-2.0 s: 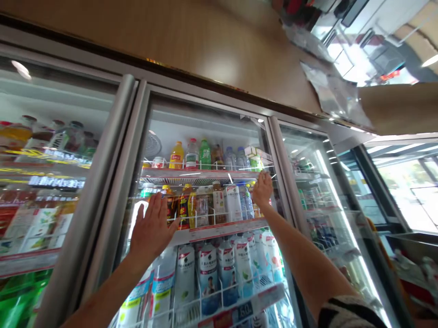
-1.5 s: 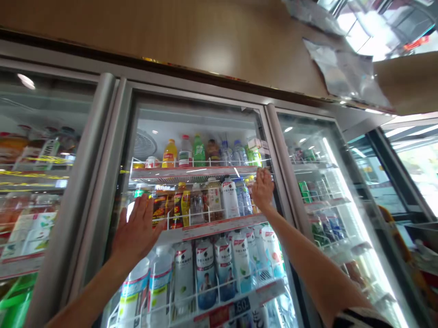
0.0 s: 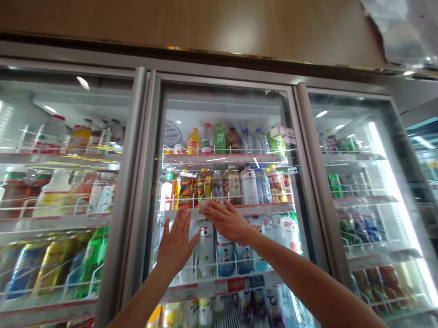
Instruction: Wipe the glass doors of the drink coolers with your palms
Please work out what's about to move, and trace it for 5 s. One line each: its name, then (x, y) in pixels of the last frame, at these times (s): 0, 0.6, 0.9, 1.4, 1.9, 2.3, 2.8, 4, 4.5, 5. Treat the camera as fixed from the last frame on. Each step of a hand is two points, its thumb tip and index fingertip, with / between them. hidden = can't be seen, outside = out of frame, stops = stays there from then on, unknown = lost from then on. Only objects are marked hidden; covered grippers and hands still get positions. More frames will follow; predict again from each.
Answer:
small crumpled white tissue: (204, 209) (184, 178) (164, 262) (211, 239) (229, 250) (245, 222) (258, 227) (265, 174) (260, 161) (244, 163)
left hand: (197, 233)/(190, 213) (168, 267)/(164, 240) (161, 273)/(158, 244) (197, 245)/(193, 222) (210, 242)/(207, 222) (213, 244)/(208, 222) (227, 234)/(219, 210) (190, 215)/(182, 196) (185, 211)/(181, 193) (183, 206)/(175, 188)
right hand: (218, 220)/(204, 209) (190, 197)/(179, 185) (180, 267)/(163, 267) (228, 248)/(209, 243) (246, 254)/(228, 250) (257, 237)/(241, 227) (270, 237)/(257, 225) (263, 186)/(259, 170) (256, 171)/(253, 156) (245, 176)/(238, 164)

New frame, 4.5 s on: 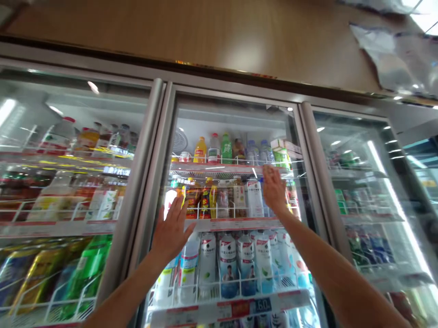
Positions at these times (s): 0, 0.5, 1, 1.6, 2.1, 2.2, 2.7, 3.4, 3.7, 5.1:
small crumpled white tissue: (269, 172) (252, 173) (210, 192) (287, 185) (287, 192) (255, 195) (235, 223) (295, 219) (232, 280) (194, 228)
left hand: (192, 222)/(188, 202) (190, 215)/(182, 196) (186, 218)/(180, 200) (204, 226)/(199, 206) (219, 232)/(213, 210) (219, 232)/(213, 210) (214, 247)/(211, 223) (202, 289)/(200, 259) (201, 302)/(199, 269) (195, 238)/(197, 223)
right hand: (264, 183)/(262, 167) (253, 187)/(246, 174) (223, 209)/(209, 199) (275, 194)/(276, 180) (277, 203)/(277, 187) (254, 216)/(250, 200) (245, 243)/(233, 228) (279, 239)/(280, 220) (245, 294)/(230, 285) (273, 230)/(279, 213)

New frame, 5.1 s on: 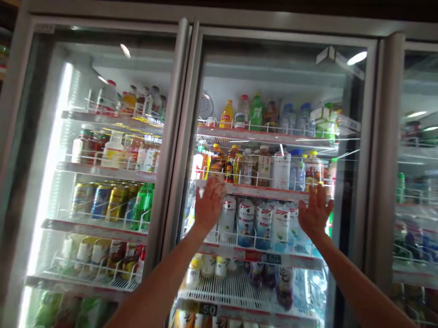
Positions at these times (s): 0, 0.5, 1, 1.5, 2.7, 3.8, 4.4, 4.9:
small crumpled white tissue: (218, 188) (234, 170) (223, 152) (233, 153) (280, 161) (346, 212) (315, 259) (271, 243)
left hand: (218, 196)/(221, 184) (235, 183)/(242, 170) (232, 169)/(236, 156) (234, 168)/(239, 157) (272, 179)/(283, 172) (333, 223)/(349, 218) (299, 264)/(315, 263) (257, 244)/(270, 242)
right hand: (298, 202)/(309, 187) (304, 205)/(312, 190) (304, 206)/(313, 192) (305, 206)/(313, 192) (329, 214)/(332, 196) (401, 273)/(395, 245) (368, 266)/(358, 240) (316, 248)/(310, 227)

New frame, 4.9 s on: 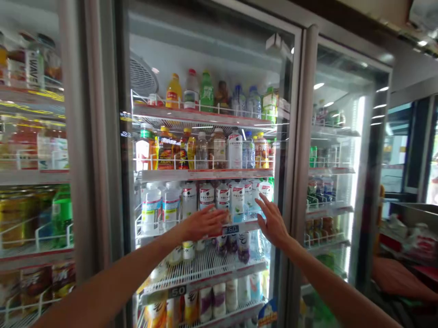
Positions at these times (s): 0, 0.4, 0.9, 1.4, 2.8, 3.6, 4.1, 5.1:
small crumpled white tissue: (225, 218) (205, 223) (188, 221) (172, 179) (201, 186) (233, 193) (228, 184) (212, 173)
left hand: (214, 222)/(225, 218) (191, 230)/(205, 225) (175, 231)/(188, 225) (168, 197)/(179, 185) (170, 218)/(162, 198) (177, 220)/(164, 200) (175, 223)/(166, 205) (172, 219)/(164, 196)
right hand: (259, 213)/(254, 198) (241, 214)/(235, 199) (230, 216)/(225, 201) (238, 219)/(233, 203) (204, 202)/(199, 189) (230, 212)/(231, 196) (226, 199)/(225, 184) (222, 189)/(215, 176)

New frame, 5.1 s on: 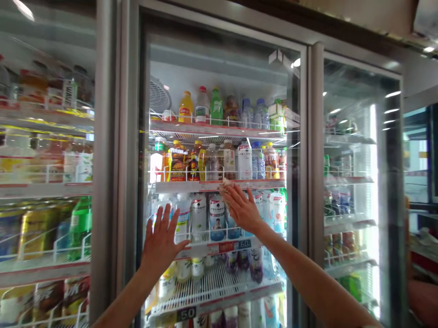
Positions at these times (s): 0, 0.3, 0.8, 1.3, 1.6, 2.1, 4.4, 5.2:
small crumpled white tissue: (225, 186) (270, 165) (231, 168) (209, 175) (252, 150) (239, 155) (247, 197) (228, 229)
left hand: (185, 234)/(178, 210) (185, 234)/(180, 211) (182, 211)/(174, 189) (182, 210)/(174, 191) (182, 207)/(174, 184) (181, 209)/(174, 187) (173, 288)/(175, 252) (175, 317)/(180, 279)
right hand: (235, 202)/(228, 189) (258, 181)/(263, 165) (231, 186)/(227, 169) (220, 192)/(209, 178) (244, 165)/(247, 148) (236, 177)/(234, 159) (249, 230)/(240, 217) (241, 238)/(227, 233)

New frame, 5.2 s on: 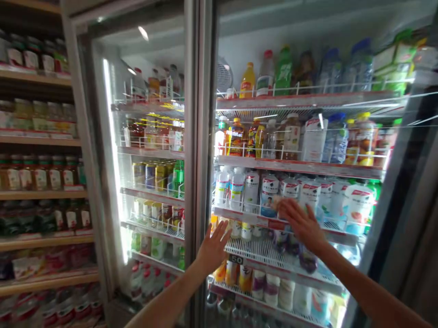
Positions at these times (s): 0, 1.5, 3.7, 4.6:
small crumpled white tissue: (279, 203) (273, 186) (210, 193) (282, 194)
left hand: (228, 249)/(233, 228) (214, 248)/(219, 227) (215, 201)/(213, 190) (265, 198)/(273, 187)
right hand: (292, 216)/(277, 206) (277, 209)/(265, 197) (330, 188)/(323, 163) (322, 185)/(324, 168)

